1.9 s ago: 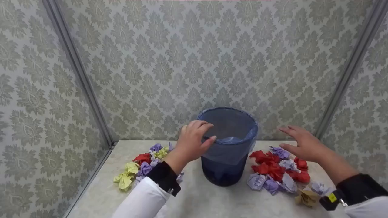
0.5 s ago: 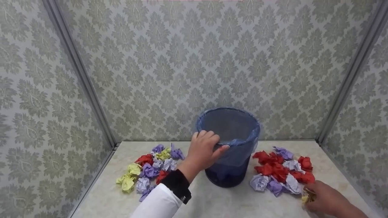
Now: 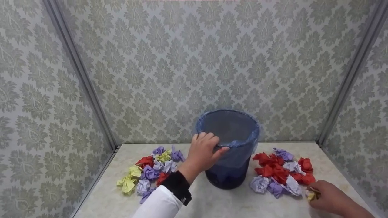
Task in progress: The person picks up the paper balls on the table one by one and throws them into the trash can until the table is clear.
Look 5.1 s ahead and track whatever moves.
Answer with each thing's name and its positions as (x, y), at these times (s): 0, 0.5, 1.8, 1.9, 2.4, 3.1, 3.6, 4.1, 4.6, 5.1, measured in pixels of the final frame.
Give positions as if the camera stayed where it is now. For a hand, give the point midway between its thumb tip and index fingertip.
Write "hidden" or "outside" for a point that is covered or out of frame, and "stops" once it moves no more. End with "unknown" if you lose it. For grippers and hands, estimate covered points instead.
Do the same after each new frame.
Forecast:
tan-yellow crumpled paper ball: (313, 194) (319, 169) (254, 102) (246, 102) (228, 117) (231, 137) hidden hidden hidden hidden
right hand: (305, 198) (308, 170) (246, 107) (240, 107) (223, 120) (223, 123) (245, 123) (279, 134) (302, 161) (308, 183)

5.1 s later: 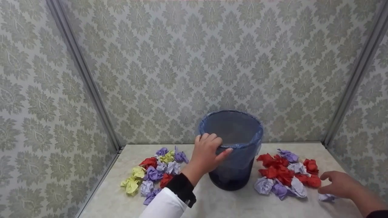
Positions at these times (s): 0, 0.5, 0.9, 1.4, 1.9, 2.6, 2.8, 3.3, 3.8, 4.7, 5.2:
white crumpled paper ball: (327, 196) (326, 194) (325, 195) (326, 191) (325, 165) (302, 124) (294, 118) (270, 104) (244, 112) hidden hidden
right hand: (313, 184) (315, 195) (316, 198) (317, 190) (315, 164) (293, 123) (284, 117) (261, 104) (237, 112) (230, 123) (252, 121)

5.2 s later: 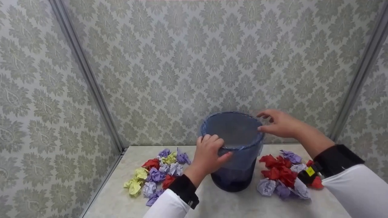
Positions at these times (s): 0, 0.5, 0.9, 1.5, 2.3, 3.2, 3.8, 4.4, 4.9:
white crumpled paper ball: (301, 189) (301, 189) (301, 189) (301, 188) (301, 188) (310, 172) (305, 146) (286, 120) (265, 109)
right hand: (254, 122) (283, 139) (288, 161) (292, 183) (293, 185) (303, 168) (298, 143) (281, 118) (260, 108)

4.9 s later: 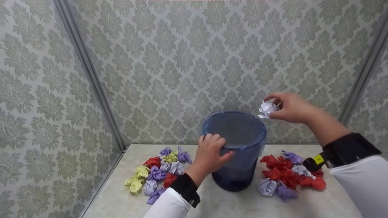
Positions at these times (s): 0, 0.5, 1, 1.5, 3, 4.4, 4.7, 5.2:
white crumpled paper ball: (268, 109) (247, 111) (233, 121) hidden hidden hidden hidden hidden
purple crumpled paper ball: (286, 193) (286, 193) (286, 193) (286, 193) (286, 193) (280, 193) (280, 192) (288, 183)
right hand: (263, 108) (243, 110) (228, 118) (233, 121) (275, 183) (275, 193) (277, 192) (283, 182)

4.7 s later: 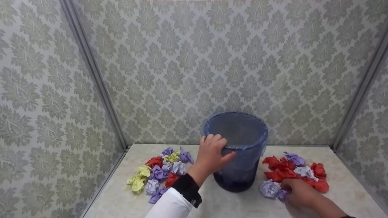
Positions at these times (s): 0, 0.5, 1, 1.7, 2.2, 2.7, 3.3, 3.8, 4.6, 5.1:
purple crumpled paper ball: (283, 194) (291, 185) (298, 160) (301, 128) (286, 114) (257, 114) (240, 124) hidden hidden hidden
right hand: (279, 193) (285, 184) (294, 160) (296, 129) (282, 115) (253, 114) (236, 122) (239, 124) (269, 141) (265, 177)

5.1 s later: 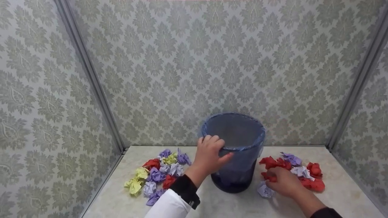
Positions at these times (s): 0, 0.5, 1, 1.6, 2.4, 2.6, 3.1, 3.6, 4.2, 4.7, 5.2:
pale lavender crumpled paper ball: (265, 190) (263, 191) (265, 190) (278, 167) (271, 122) (261, 117) (239, 120) hidden hidden hidden hidden
right hand: (262, 177) (260, 188) (261, 188) (272, 165) (267, 121) (257, 115) (236, 116) (241, 120) (279, 141) (294, 166) (294, 179)

